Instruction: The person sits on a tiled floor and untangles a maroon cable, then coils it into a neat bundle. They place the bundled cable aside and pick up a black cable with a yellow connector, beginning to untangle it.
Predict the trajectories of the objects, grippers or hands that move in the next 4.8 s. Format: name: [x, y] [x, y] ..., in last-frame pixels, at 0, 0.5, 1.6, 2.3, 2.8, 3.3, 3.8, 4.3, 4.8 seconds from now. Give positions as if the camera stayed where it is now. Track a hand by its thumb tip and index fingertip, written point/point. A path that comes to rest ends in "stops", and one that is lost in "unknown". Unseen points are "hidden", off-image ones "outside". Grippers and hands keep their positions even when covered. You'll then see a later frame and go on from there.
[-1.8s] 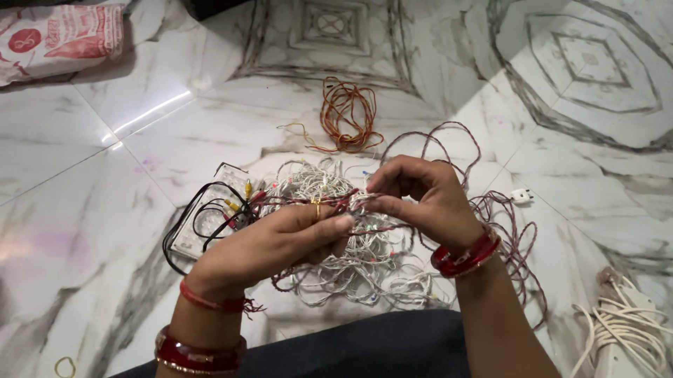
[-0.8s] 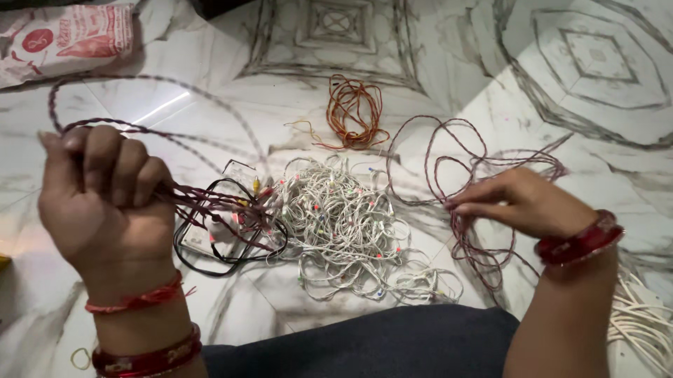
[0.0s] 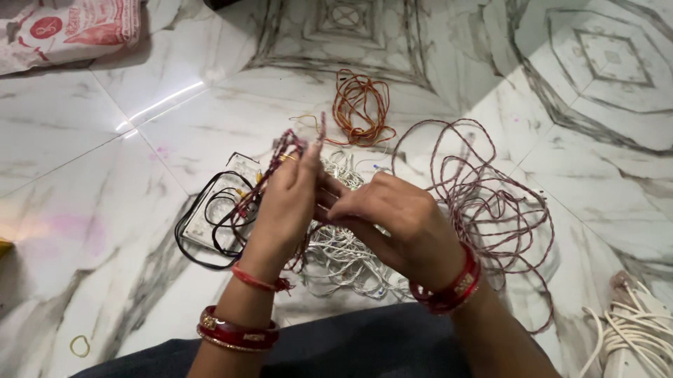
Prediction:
maroon twisted cable: [286, 155] [314, 182] [341, 198] [281, 218] [186, 200] [273, 214] [284, 153] [269, 210] [345, 168]
left hand: [309, 146]/[324, 182] [299, 146]/[306, 180] [247, 156]/[259, 214] [176, 119]/[195, 147] [17, 133]/[43, 166] [230, 125]/[256, 160] [312, 152]/[332, 187] [258, 135]/[285, 173] [355, 177]/[359, 215]
right hand: [340, 224]/[336, 212] [403, 175]/[404, 162] [334, 236]/[326, 218] [368, 198]/[371, 188] [449, 191]/[450, 191] [370, 231]/[374, 220] [345, 234]/[350, 216] [435, 207]/[437, 198] [368, 214]/[381, 195]

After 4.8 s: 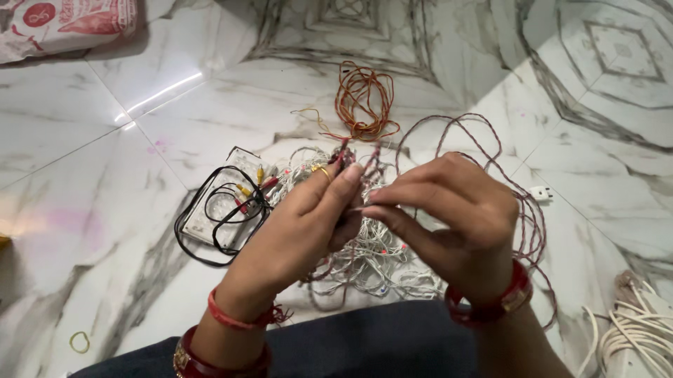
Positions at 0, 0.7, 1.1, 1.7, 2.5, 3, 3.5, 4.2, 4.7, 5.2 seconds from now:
maroon twisted cable: [345, 163] [380, 197] [381, 193] [188, 208] [257, 204] [275, 142] [279, 184] [302, 164] [358, 179] [284, 161]
left hand: [354, 172]/[358, 212] [382, 215]/[365, 252] [366, 206]/[347, 245] outside/[35, 173] [160, 102]/[202, 140] [303, 136]/[323, 162] [260, 123]/[277, 165] [339, 151]/[354, 190] [361, 189]/[350, 234] [170, 129]/[202, 191]
right hand: [368, 211]/[382, 192] [423, 169]/[440, 160] [418, 155]/[425, 149] [425, 183]/[425, 185] [365, 211]/[357, 212] [342, 228]/[333, 216] [394, 191]/[391, 176] [347, 233]/[360, 214] [372, 207]/[390, 151] [361, 222]/[356, 216]

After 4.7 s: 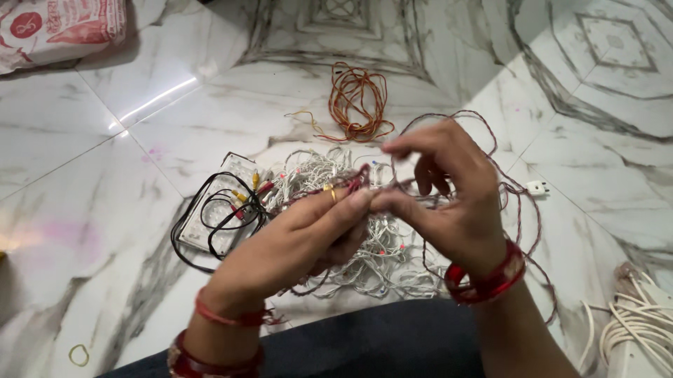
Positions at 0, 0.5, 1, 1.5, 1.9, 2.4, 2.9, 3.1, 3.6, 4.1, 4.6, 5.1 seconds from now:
maroon twisted cable: [355, 183] [281, 166] [208, 234] [164, 222] [292, 156] [343, 172] [318, 175] [318, 180] [322, 187] [316, 149] [319, 151] [269, 230]
left hand: [358, 192]/[349, 238] [164, 140]/[198, 200] [24, 135]/[56, 178] outside/[48, 175] [302, 160]/[329, 196] [309, 175]/[310, 225] [241, 167]/[261, 210] [227, 174]/[250, 225] [260, 175]/[277, 230] [222, 144]/[239, 189] [231, 152]/[238, 191] [147, 131]/[167, 165]
right hand: [371, 210]/[387, 154] [361, 224]/[356, 217] [376, 253]/[374, 244] [433, 212]/[429, 207] [360, 267]/[374, 245] [362, 221]/[367, 138] [329, 216]/[327, 204] [340, 215]/[334, 188] [323, 213]/[325, 216] [388, 174]/[390, 178] [382, 185]/[383, 183] [392, 224]/[389, 220]

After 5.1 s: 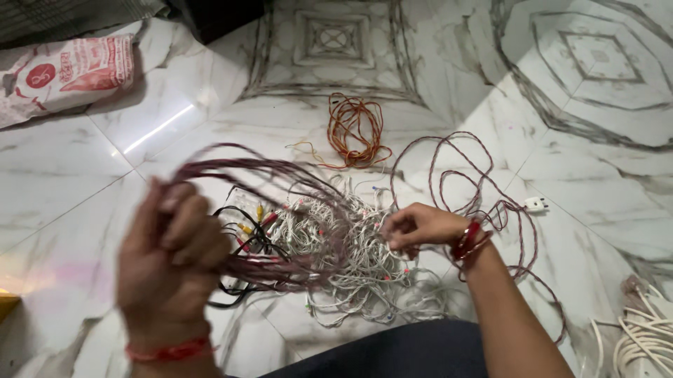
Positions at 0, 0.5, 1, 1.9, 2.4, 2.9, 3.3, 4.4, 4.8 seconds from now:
maroon twisted cable: [268, 262] [215, 251] [285, 208] [299, 207] [320, 221] [198, 293] [142, 253] [304, 214] [288, 207]
left hand: [148, 181]/[167, 212] [65, 189]/[99, 220] [284, 197]/[326, 224] [313, 213]/[334, 238] [311, 243]/[322, 260] [40, 212]/[51, 236] outside [327, 227]/[339, 256] [281, 222]/[289, 254]
right hand: [392, 246]/[389, 241] [456, 197]/[457, 187] [342, 281]/[348, 266] [353, 259]/[355, 245] [418, 195]/[424, 187] [457, 180]/[464, 174] [471, 202]/[472, 197] [339, 277]/[345, 250] [423, 209]/[426, 198]

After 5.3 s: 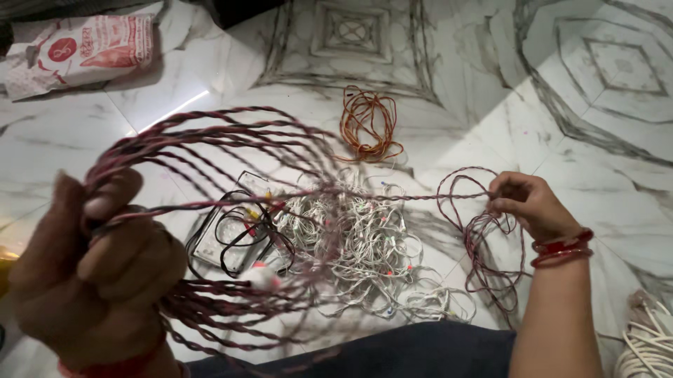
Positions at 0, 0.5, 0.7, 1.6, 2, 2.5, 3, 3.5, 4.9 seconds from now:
maroon twisted cable: [226, 205] [225, 272] [269, 252] [304, 189] [298, 191] [255, 184] [341, 207] [326, 223] [290, 222]
left hand: [64, 175]/[100, 213] [93, 164]/[131, 183] [178, 170]/[216, 190] [319, 196]/[349, 222] [293, 191]/[303, 215] [231, 161]/[260, 206] [362, 218]/[368, 249] [311, 232]/[333, 235] [251, 176]/[260, 212]
right hand: [492, 203]/[492, 193] [519, 204]/[517, 185] [478, 209]/[481, 193] [358, 244]/[366, 234] [387, 243]/[385, 226] [490, 250]/[494, 239] [386, 234]/[398, 220] [442, 213]/[447, 208] [454, 203]/[469, 153]

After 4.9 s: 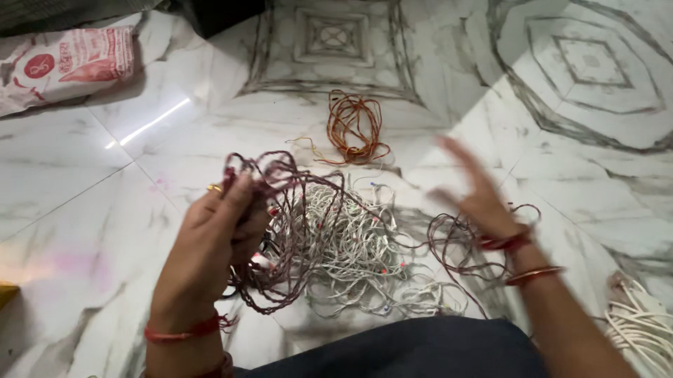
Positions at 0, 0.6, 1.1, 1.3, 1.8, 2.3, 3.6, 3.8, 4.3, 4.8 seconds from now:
maroon twisted cable: [284, 220] [303, 215] [331, 224] [343, 249] [308, 219] [323, 234] [307, 209] [318, 217] [312, 217] [303, 216]
left hand: [243, 178]/[254, 213] [237, 226]/[271, 242] [286, 237]/[312, 238] [303, 254]/[328, 248] [253, 219]/[271, 217] [282, 205]/[272, 230] [265, 171]/[271, 190] [342, 223]/[330, 191] [313, 208]/[304, 192] [267, 178]/[274, 199]
right hand: [439, 194]/[451, 146] [345, 224]/[324, 202] [358, 218]/[349, 179] [321, 241]/[308, 170] [355, 213]/[352, 210] [370, 200]/[374, 203] [366, 244]/[378, 231] [370, 241]/[363, 224] [436, 225]/[435, 209] [563, 244]/[564, 238]

